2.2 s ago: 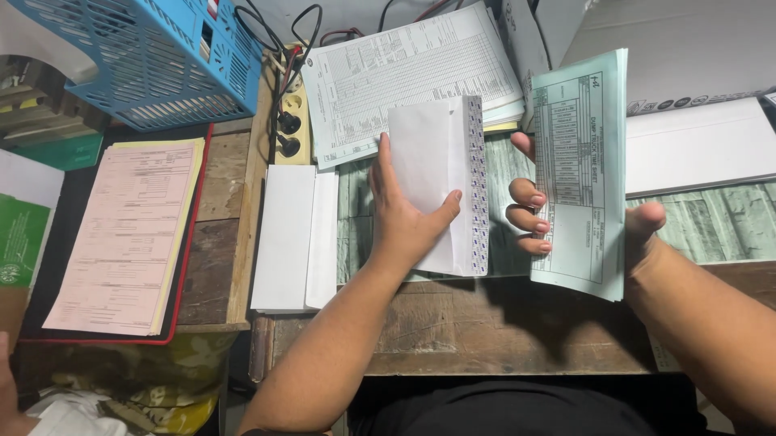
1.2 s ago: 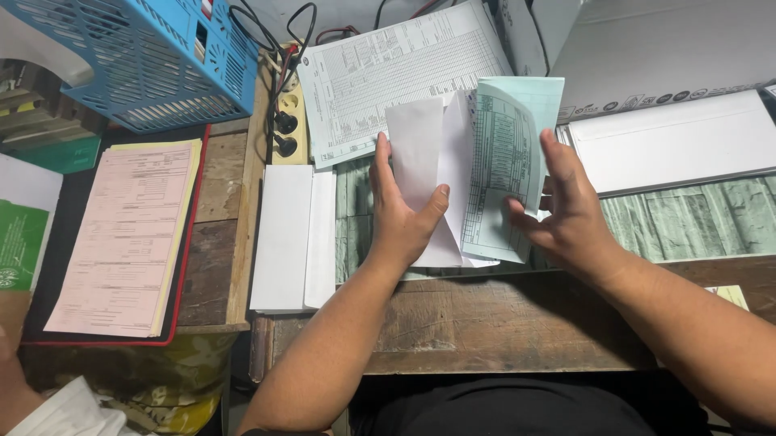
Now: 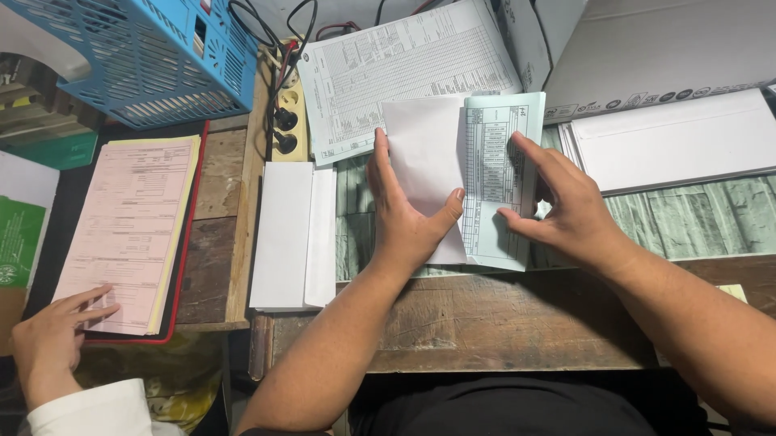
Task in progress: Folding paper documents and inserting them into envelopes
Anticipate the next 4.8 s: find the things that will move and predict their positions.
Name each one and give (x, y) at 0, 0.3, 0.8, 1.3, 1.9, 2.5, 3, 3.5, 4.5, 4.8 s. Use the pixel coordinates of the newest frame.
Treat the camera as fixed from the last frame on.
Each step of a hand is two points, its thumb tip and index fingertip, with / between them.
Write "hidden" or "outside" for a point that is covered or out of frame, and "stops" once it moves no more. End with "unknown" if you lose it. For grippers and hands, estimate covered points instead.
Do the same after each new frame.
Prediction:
white envelope: (427, 176) (426, 176) (440, 180) (466, 195) (470, 194) (478, 199) (479, 200) (470, 181) (490, 187) (491, 188)
left hand: (461, 195)/(376, 130) (461, 193)/(373, 131) (478, 208)/(388, 130) (446, 187)/(415, 135) (448, 188)/(420, 132) (472, 206)/(439, 138) (472, 208)/(433, 136) (452, 192)/(407, 145) (473, 189)/(464, 188) (471, 189)/(461, 188)
right hand: (505, 209)/(515, 129) (506, 209)/(515, 128) (512, 204)/(504, 141) (514, 203)/(518, 133) (511, 193)/(513, 142) (511, 200)/(509, 147) (511, 201)/(509, 145) (537, 163)/(554, 124) (496, 192)/(510, 151) (505, 189)/(519, 155)

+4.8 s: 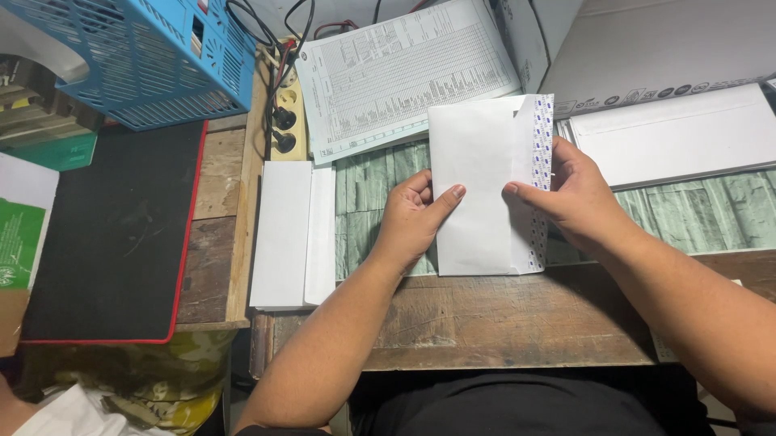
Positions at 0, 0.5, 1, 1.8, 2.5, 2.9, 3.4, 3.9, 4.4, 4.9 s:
white envelope: (489, 185) (483, 184) (468, 171) (462, 175) (367, 210) (293, 235) stops
left hand: (470, 186)/(459, 186) (466, 183)/(455, 182) (448, 172)/(441, 174) (469, 200)/(406, 132) (397, 269)/(377, 202) (334, 240)/(295, 206) (362, 229)/(300, 187) (397, 133)/(387, 111) (392, 138)/(395, 125) (372, 112)/(384, 93)
right hand: (504, 187)/(517, 152) (512, 183)/(524, 158) (509, 190)/(518, 166) (499, 211)/(483, 171) (491, 240)/(462, 182) (489, 244)/(460, 183) (485, 246)/(461, 198) (484, 251)/(465, 223) (483, 243)/(464, 220) (493, 215)/(470, 208)

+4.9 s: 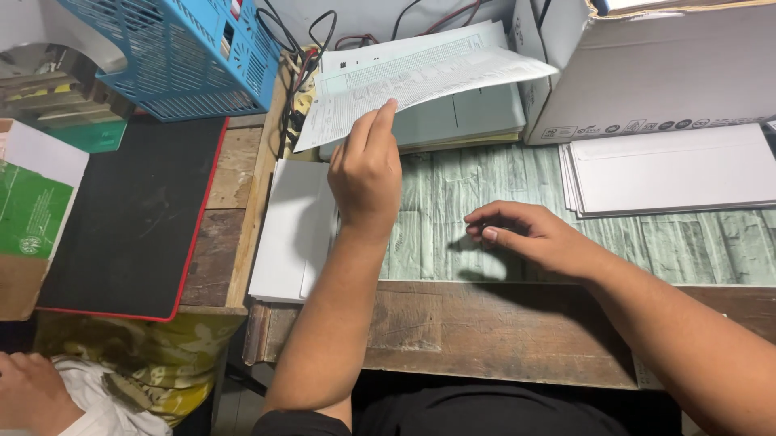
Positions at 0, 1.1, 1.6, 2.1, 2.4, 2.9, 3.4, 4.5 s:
white printed form: (418, 87) (418, 223) (409, 236) (440, 237) (444, 192) (468, 217) (409, 203) (434, 230)
left hand: (378, 122)/(391, 106) (505, 316)/(494, 293) (512, 338)/(506, 307) (536, 341)/(527, 315) (569, 318)/(569, 258) (544, 261)/(531, 205) (460, 269)/(427, 244) (470, 284)/(464, 223)
right hand: (486, 229)/(465, 220) (482, 254)/(480, 243) (491, 265)/(495, 244) (529, 239)/(539, 265) (534, 228)/(536, 248) (504, 216)/(507, 209) (480, 283)/(482, 276) (480, 260)/(476, 213)

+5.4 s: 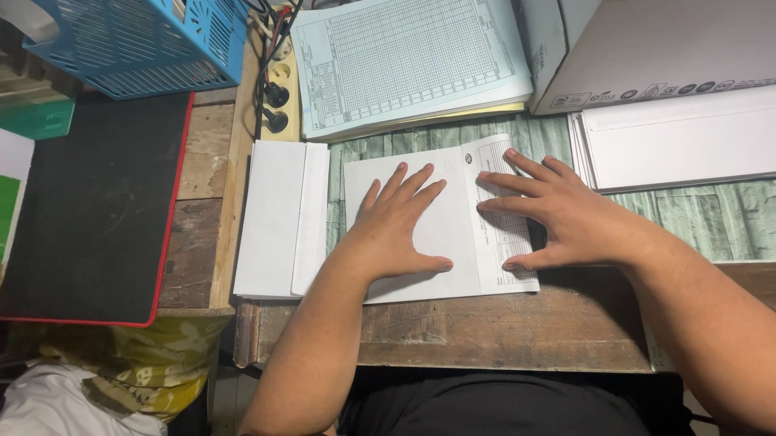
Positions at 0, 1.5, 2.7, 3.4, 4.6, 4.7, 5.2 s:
left hand: (451, 270)/(443, 182) (451, 271)/(445, 183) (485, 265)/(469, 181) stops
right hand: (506, 270)/(478, 207) (505, 273)/(476, 209) (503, 275)/(474, 208) (486, 282)/(500, 195) (494, 301)/(511, 213) (505, 335)/(518, 245) (528, 317)/(530, 273)

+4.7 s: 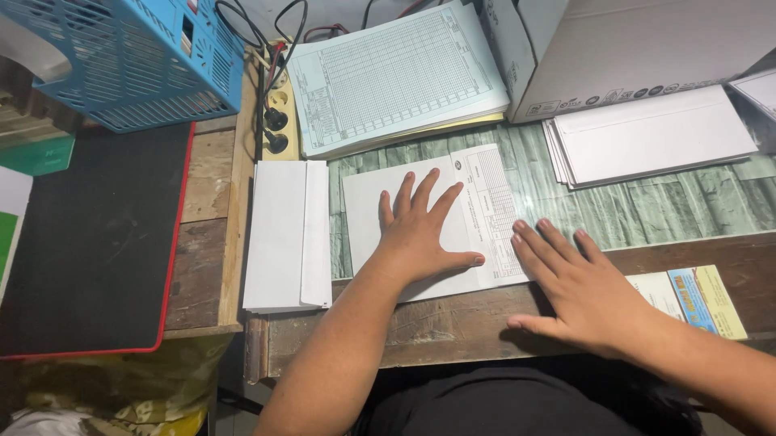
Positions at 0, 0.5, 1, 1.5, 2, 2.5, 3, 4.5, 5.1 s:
white printed form: (435, 224) (438, 226) (442, 218) (468, 162) (471, 186) (479, 212) (474, 217) (451, 217) (451, 217)
left hand: (485, 262)/(459, 184) (486, 262)/(462, 185) (488, 261)/(462, 180) (470, 202)/(398, 131) (370, 241)/(383, 176) (478, 256)/(479, 204) (480, 255)/(470, 219) (469, 239)/(460, 188) (483, 279)/(461, 187)
right hand: (510, 324)/(513, 238) (530, 302)/(527, 263) (499, 214)/(528, 127) (558, 177)/(557, 158) (537, 220)/(529, 206) (544, 208)/(547, 203) (522, 225)/(500, 211) (494, 242)/(493, 187) (485, 213)/(486, 163)

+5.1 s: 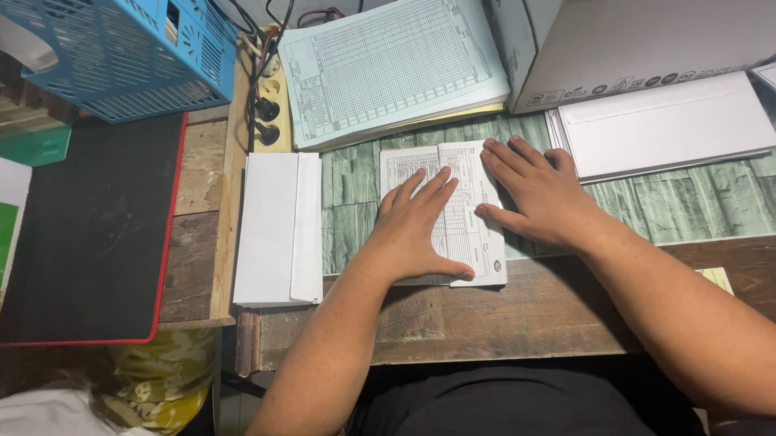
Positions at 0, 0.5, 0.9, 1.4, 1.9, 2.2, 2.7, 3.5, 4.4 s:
white printed form: (444, 214) (443, 216) (445, 215) (445, 215) (458, 176) (466, 151) (473, 183) (452, 207) (456, 207)
left hand: (474, 279)/(454, 183) (470, 281)/(453, 179) (470, 291)/(453, 174) (474, 296)/(457, 170) (477, 216)/(436, 142) (414, 170)/(381, 140) (353, 157)/(412, 172) (428, 192)/(413, 178) (437, 216)/(427, 170)
right hand: (479, 210)/(482, 157) (528, 379)/(498, 286) (505, 235)/(495, 189) (483, 225)/(495, 145) (511, 197)/(522, 133) (529, 178)/(533, 154) (551, 193)/(535, 193) (499, 228)/(495, 195) (506, 199)/(538, 123)

